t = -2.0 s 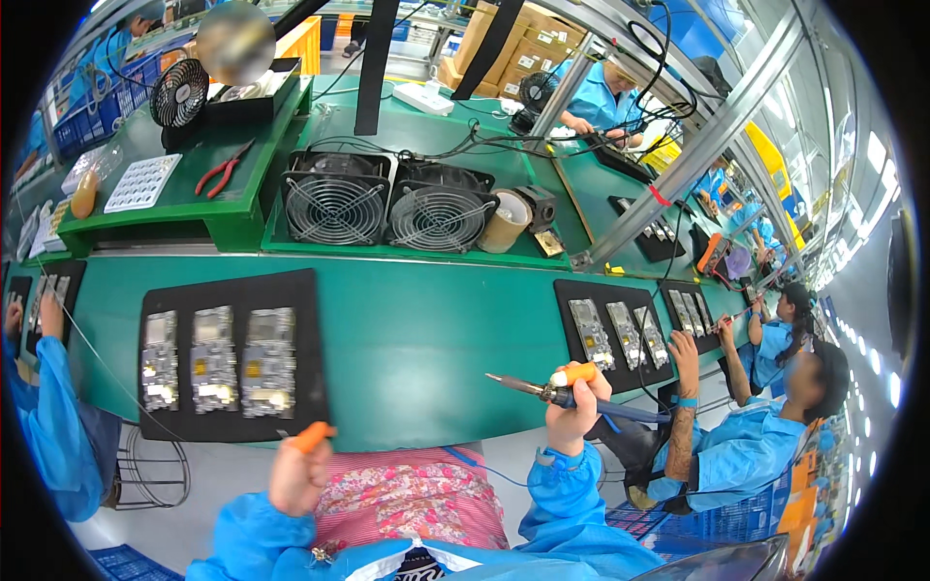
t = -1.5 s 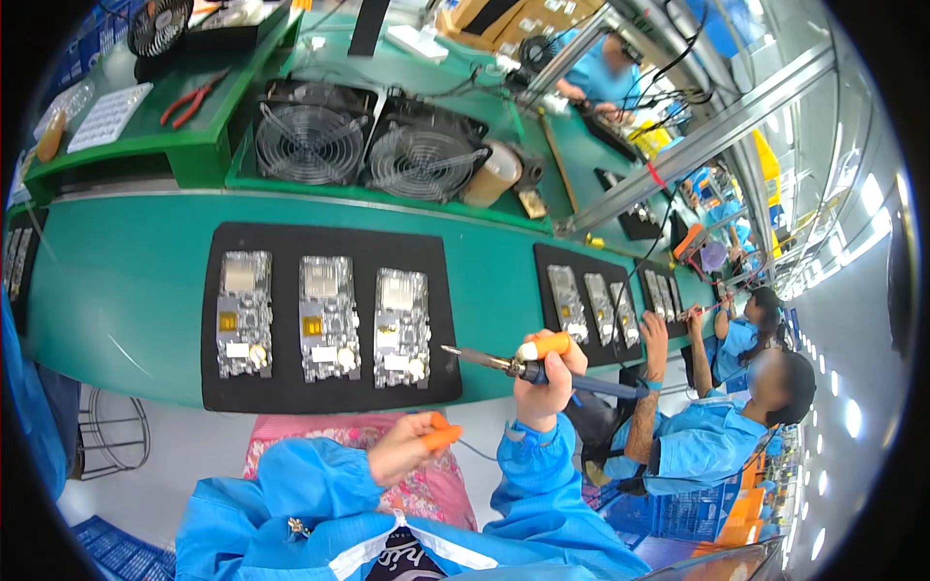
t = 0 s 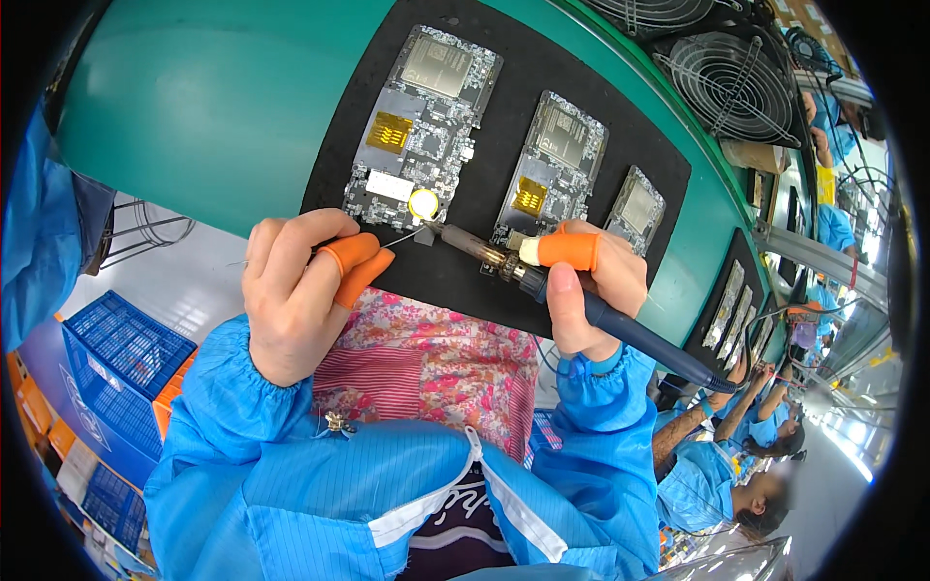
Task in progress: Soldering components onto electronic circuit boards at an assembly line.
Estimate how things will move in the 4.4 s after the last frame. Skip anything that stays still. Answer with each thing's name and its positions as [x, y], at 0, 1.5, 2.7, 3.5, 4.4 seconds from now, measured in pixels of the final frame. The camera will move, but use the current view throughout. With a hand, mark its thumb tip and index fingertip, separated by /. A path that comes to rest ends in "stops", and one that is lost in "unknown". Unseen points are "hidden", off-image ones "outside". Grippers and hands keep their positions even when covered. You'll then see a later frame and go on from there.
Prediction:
soldering iron with dark blue handle: [559, 290] [554, 298] [558, 305] [636, 329] [629, 331]
thin solder wire: [400, 238] [390, 241] [384, 244] [504, 293] [513, 275]
left hand: [366, 260]/[356, 244] [357, 256]/[351, 237] [378, 257]/[359, 241] [474, 308]/[477, 295] [477, 285]/[491, 274]
right hand: [549, 277]/[545, 249] [550, 282]/[551, 257] [541, 280]/[542, 254] [652, 320]/[641, 296] [636, 318]/[624, 295]

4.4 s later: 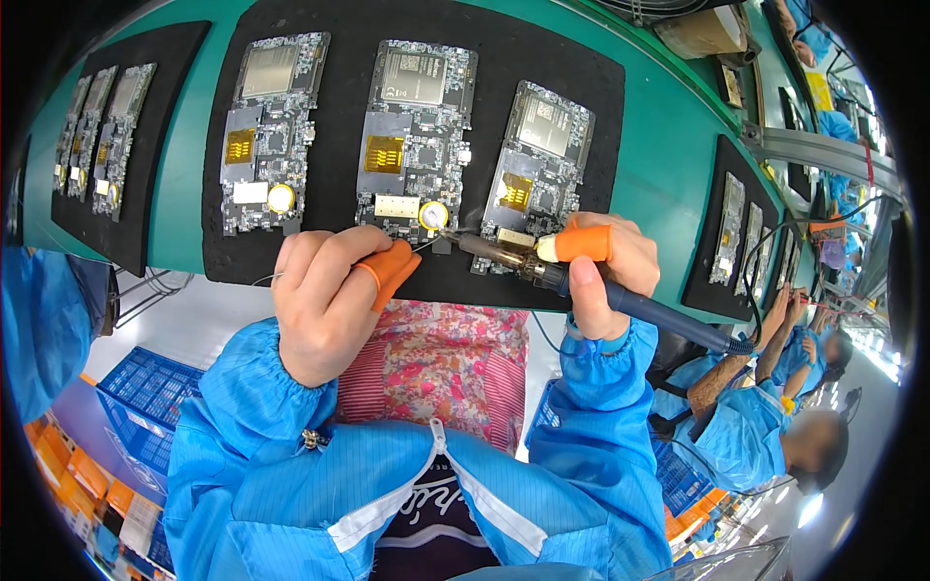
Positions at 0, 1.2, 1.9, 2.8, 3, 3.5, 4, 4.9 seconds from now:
soldering iron with dark blue handle: [574, 283] [564, 290] [599, 296] [635, 303] [633, 308] [632, 308] [632, 310] [621, 320]
thin solder wire: [421, 245] [403, 253] [362, 258] [492, 282] [491, 284] [507, 273] [492, 278] [490, 272]
left hand: [389, 265]/[386, 250] [373, 275]/[369, 259] [350, 280]/[328, 245] [455, 294]/[466, 281] [456, 295]/[465, 282] [462, 287]/[469, 281] [458, 287]/[470, 275] [457, 288]/[468, 269]
right hand: [573, 265]/[565, 239] [555, 265]/[551, 247] [611, 283]/[600, 254] [648, 300]/[630, 275] [645, 301]/[626, 276] [642, 301]/[623, 276] [636, 296]/[625, 278] [625, 303]/[618, 286]

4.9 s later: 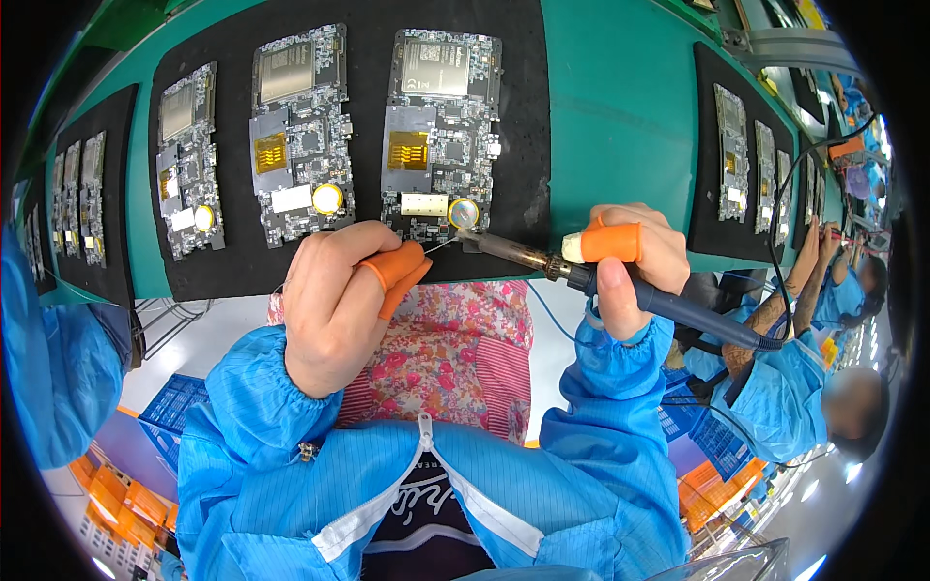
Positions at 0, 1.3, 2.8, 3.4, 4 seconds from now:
soldering iron with dark blue handle: [599, 283] [691, 301] [810, 391] [789, 311] [784, 243]
black tray with three circuit boards: [328, 142] [360, 126] [763, 166] [760, 151] [760, 151]
thin solder wire: [434, 248] hidden [136, 130] [55, 250] [76, 204]
left hand: [405, 271]/[402, 250] [173, 245]/[173, 213] [695, 172]/[689, 119] [244, 194]/[236, 149] [154, 277]/[130, 277]
right hand: [600, 262]/[592, 241] [702, 289]/[699, 247] [818, 416]/[828, 389] [797, 330]/[811, 315] [795, 261]/[813, 247]

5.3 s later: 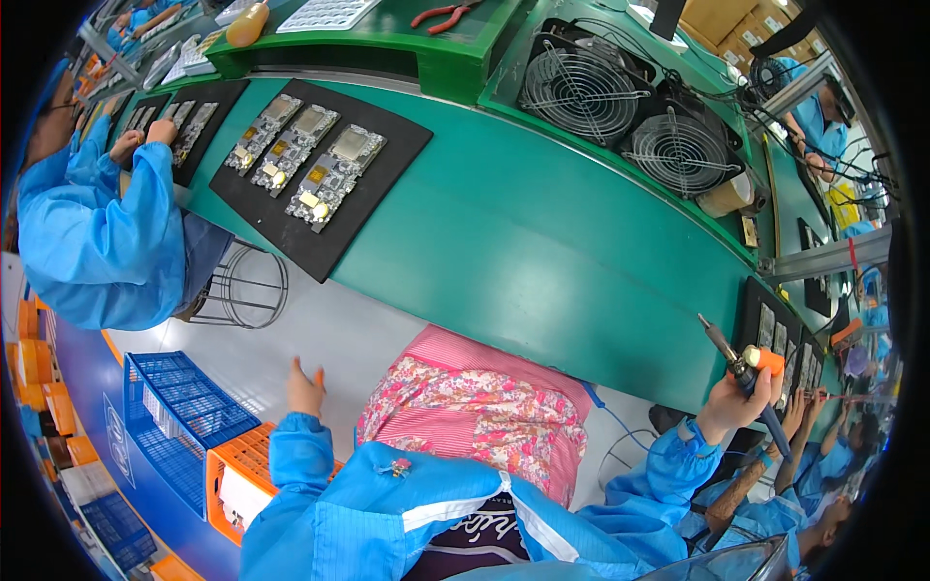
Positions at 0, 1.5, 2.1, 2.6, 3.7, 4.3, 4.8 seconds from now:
soldering iron with dark blue handle: [748, 381] [699, 377] [628, 330] [616, 335] [620, 333] [609, 337] [607, 336]
left hand: [324, 369]/[301, 358] [523, 337]/[546, 336] [492, 314]/[482, 301] [493, 322]/[487, 311] [469, 304]/[475, 286] [489, 317]/[484, 301] [495, 310]/[496, 295]
right hand: [764, 384]/[767, 361] [717, 367]/[706, 348] [627, 312]/[620, 305] [609, 319]/[606, 312] [620, 317]/[617, 309] [600, 322]/[599, 313] [600, 321]/[598, 311]

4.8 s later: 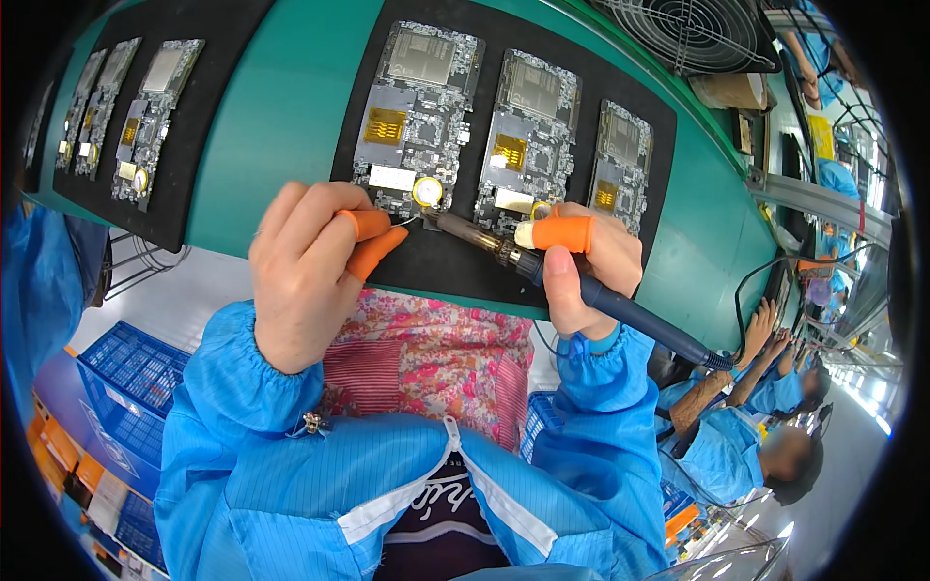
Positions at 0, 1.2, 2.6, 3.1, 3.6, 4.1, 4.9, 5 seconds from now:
soldering iron with dark blue handle: [559, 276] [642, 292] [640, 298] [643, 297] [640, 296] [632, 296] [691, 300] [692, 301]
thin solder wire: [403, 222] [507, 241] [452, 269] [479, 264] [484, 250] [490, 242] [569, 271] [570, 273]
left hand: [378, 237]/[370, 220] [477, 256]/[484, 238] [469, 265]/[473, 234] [450, 263]/[461, 247] [459, 258]/[455, 237] [467, 255]/[465, 235] [539, 280]/[552, 262] [542, 284]/[556, 266]
right hand: [547, 253]/[544, 230] [639, 272]/[635, 256] [643, 285]/[627, 258] [642, 278]/[635, 257] [639, 275]/[633, 259] [630, 274]/[625, 262] [715, 290]/[695, 267] [716, 292]/[696, 268]

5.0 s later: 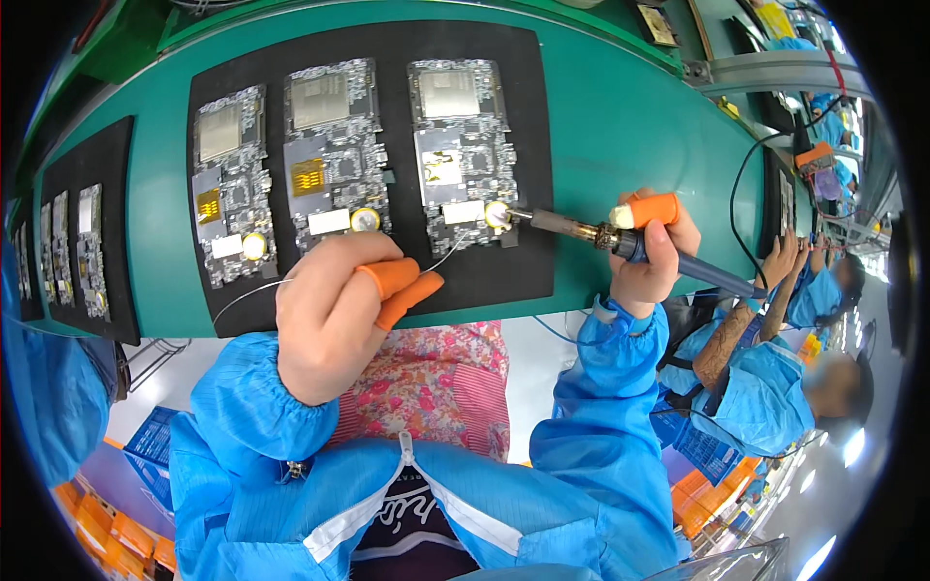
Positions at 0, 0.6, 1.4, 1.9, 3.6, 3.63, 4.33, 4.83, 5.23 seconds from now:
soldering iron with dark blue handle: [636, 245] [625, 261] [625, 265] [628, 273] [625, 266] [625, 267] [664, 279] [727, 338] [744, 361]
black tray with three circuit boards: [355, 174] [355, 174] [355, 174] [355, 174] [346, 165] [347, 165] [356, 168] [575, 166] [708, 164]
thin solder wire: [433, 266] [466, 265] [490, 244] [466, 257] hidden hidden hidden hidden [650, 213]
left hand: [412, 287]/[398, 268] [449, 286]/[435, 269] [467, 256]/[464, 247] [446, 273]/[438, 251] [186, 290]/[187, 264] [187, 290]/[187, 264] [196, 288]/[183, 245] [445, 249]/[439, 179] [638, 231]/[651, 165]
right hand: [663, 224]/[633, 202] [626, 246]/[613, 225] [626, 249]/[611, 228] [630, 255]/[615, 235] [620, 243]/[609, 227] [619, 242]/[608, 228] [677, 268]/[662, 237] [748, 346]/[751, 316] [759, 368]/[772, 343]

